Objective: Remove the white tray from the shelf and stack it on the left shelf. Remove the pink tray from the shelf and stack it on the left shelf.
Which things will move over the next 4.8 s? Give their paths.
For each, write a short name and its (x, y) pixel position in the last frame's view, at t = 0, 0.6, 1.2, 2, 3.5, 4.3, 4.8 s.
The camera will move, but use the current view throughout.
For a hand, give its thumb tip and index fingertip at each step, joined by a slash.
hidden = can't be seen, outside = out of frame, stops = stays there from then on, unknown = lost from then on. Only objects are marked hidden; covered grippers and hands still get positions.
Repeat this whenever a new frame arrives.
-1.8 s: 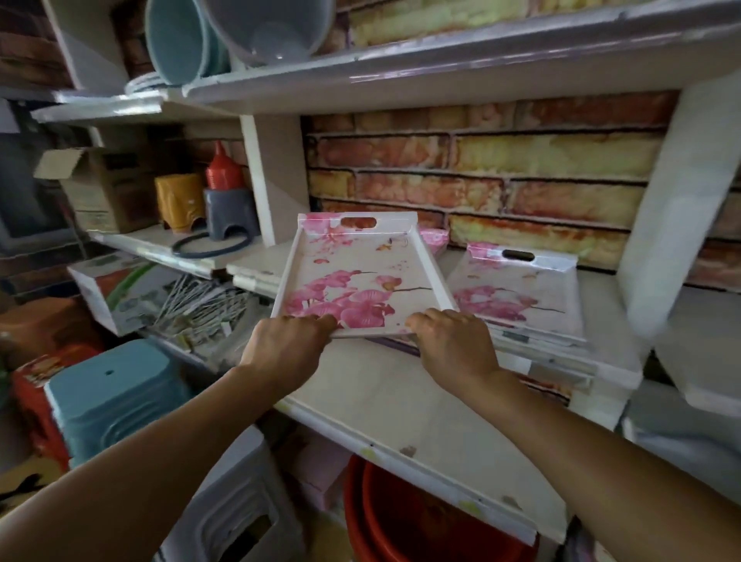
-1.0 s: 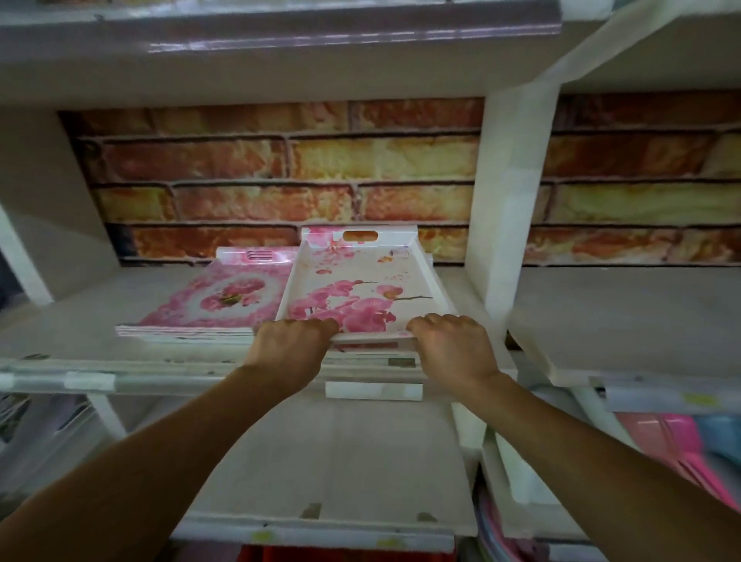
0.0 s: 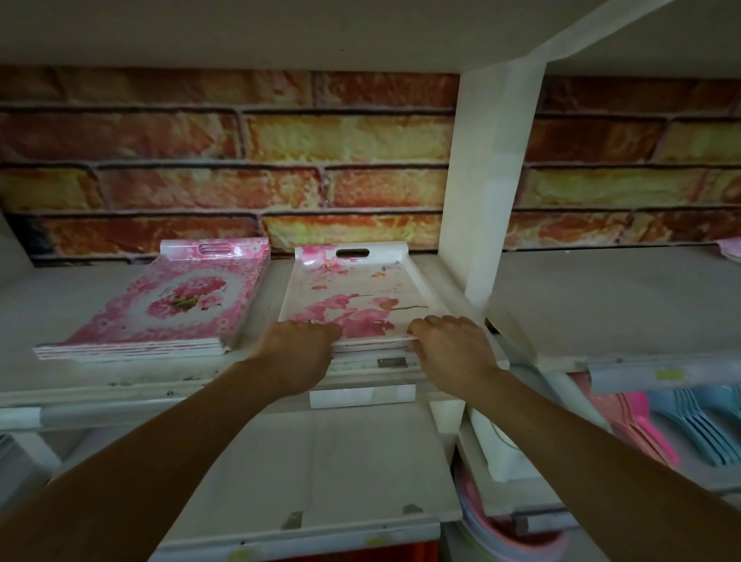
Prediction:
left hand: (332, 337)/(339, 326) (360, 359)/(346, 339) (356, 358)/(340, 341) (544, 414)/(522, 370) outside outside outside
right hand: (413, 339)/(411, 334) (399, 350)/(411, 347) (398, 348)/(413, 349) (625, 446)/(644, 427) outside outside outside

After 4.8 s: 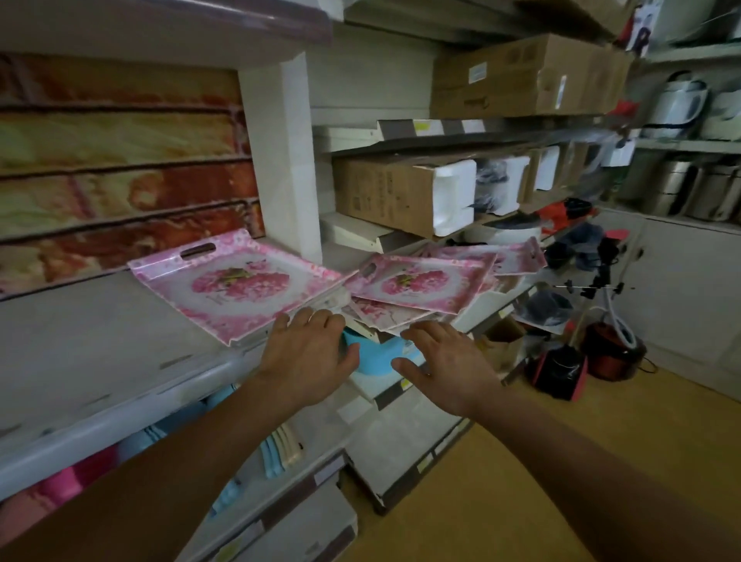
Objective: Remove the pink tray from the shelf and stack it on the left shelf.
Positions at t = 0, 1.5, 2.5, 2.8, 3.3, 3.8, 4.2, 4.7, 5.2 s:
pink tray with peony print: (237, 285) (241, 288) (135, 345) outside hidden hidden hidden hidden hidden
left hand: (355, 344)/(332, 334) (275, 311)/(265, 311) (230, 393)/(213, 391) outside unknown
right hand: (393, 358)/(402, 334) (316, 291)/(306, 292) (302, 346)/(295, 341) (219, 451)/(202, 455) unknown

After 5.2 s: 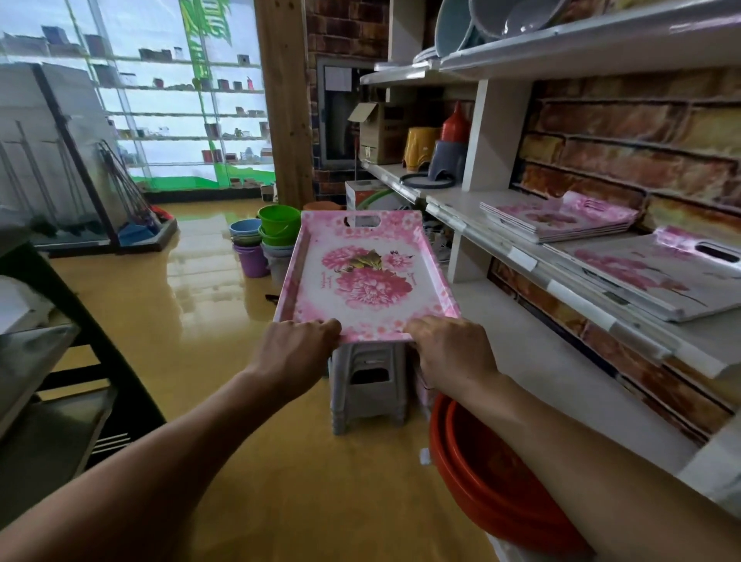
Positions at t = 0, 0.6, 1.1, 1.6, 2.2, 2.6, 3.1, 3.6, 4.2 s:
pink tray with peony print: (366, 277) (440, 217) (522, 204) (593, 213) (629, 234) (629, 234) (633, 241) (630, 239) (623, 237)
left hand: (344, 330)/(337, 324) (415, 254)/(413, 250) (489, 236)/(489, 232) (551, 235)/(555, 231) (591, 250)/(594, 248) (593, 254)/(599, 248) (591, 274)/(596, 263) (588, 268)/(585, 267) (589, 270)/(596, 258)
right hand: (427, 352)/(412, 342) (476, 271)/(469, 267) (549, 264)/(540, 256) (605, 276)/(599, 265) (640, 276)/(640, 269) (626, 268)/(642, 276) (602, 275)/(635, 285) (611, 276)/(639, 291) (607, 277)/(640, 284)

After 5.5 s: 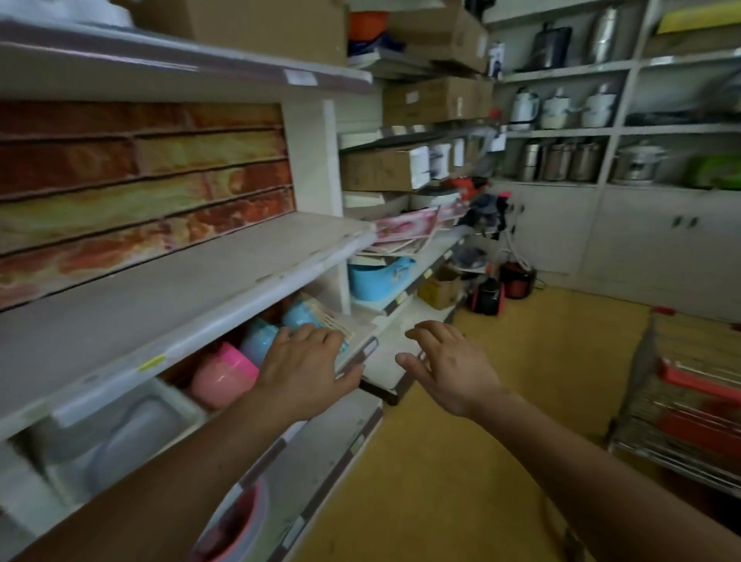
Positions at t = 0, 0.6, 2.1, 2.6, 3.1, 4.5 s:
left hand: (359, 366)/(335, 348) (445, 293)/(429, 285) (509, 222)/(496, 221) (488, 209)/(478, 212) (478, 202)/(463, 204) (430, 228)/(425, 228)
right hand: (399, 353)/(406, 331) (474, 287)/(482, 281) (527, 220)/(530, 217) (503, 209)/(505, 205) (491, 204)/(488, 200) (440, 215)/(431, 213)

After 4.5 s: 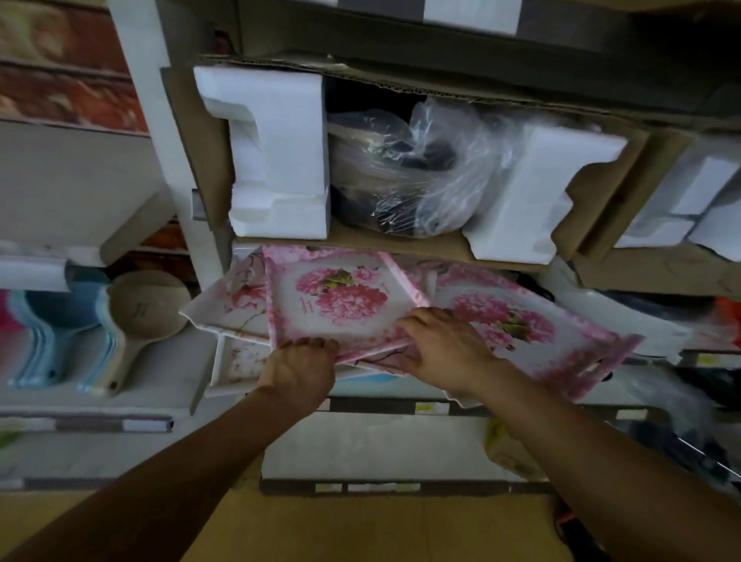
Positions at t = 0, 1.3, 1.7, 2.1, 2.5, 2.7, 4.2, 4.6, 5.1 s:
pink tray with peony print: (340, 301) (332, 310) (271, 350) (143, 481) outside outside hidden hidden hidden
left hand: (326, 361)/(328, 349) (350, 398)/(342, 379) (285, 490)/(277, 460) outside unknown
right hand: (397, 354)/(397, 324) (441, 377)/(428, 366) (425, 433)/(408, 429) outside outside outside unknown

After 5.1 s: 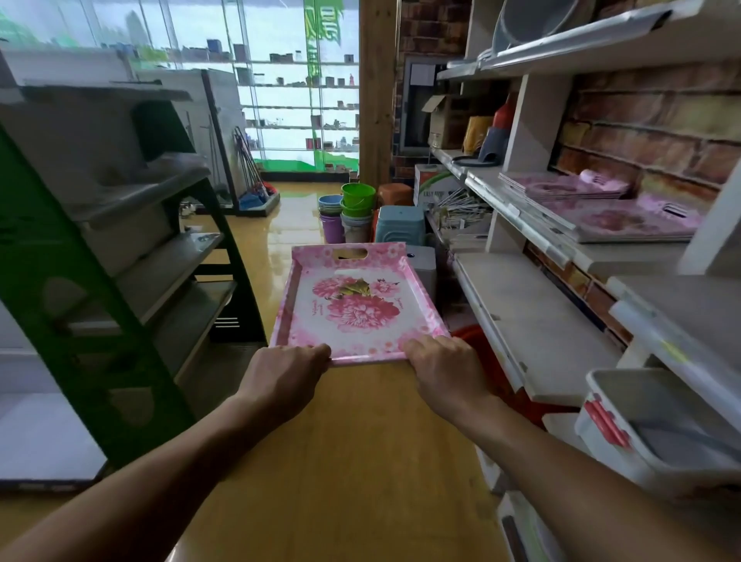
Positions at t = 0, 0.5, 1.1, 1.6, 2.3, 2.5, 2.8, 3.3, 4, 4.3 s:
pink tray with peony print: (355, 302) (363, 242) (383, 206) (429, 180) (507, 156) (531, 156) (561, 165) (572, 182) stops
left hand: (332, 357)/(328, 352) (345, 274)/(339, 276) (364, 230)/(363, 230) (412, 199)/(409, 199) (483, 177)/(484, 176) (505, 174)/(508, 173) (529, 179)/(535, 179) (543, 191)/(548, 192) (544, 195)/(549, 199) (533, 193)/(542, 202)
right hand: (417, 364)/(411, 357) (405, 282)/(401, 283) (411, 245)/(407, 238) (453, 211)/(449, 208) (526, 193)/(522, 187) (546, 199)/(542, 190) (557, 217)/(560, 204) (563, 224)/(566, 216) (564, 212)/(571, 213) (563, 209)/(574, 211)

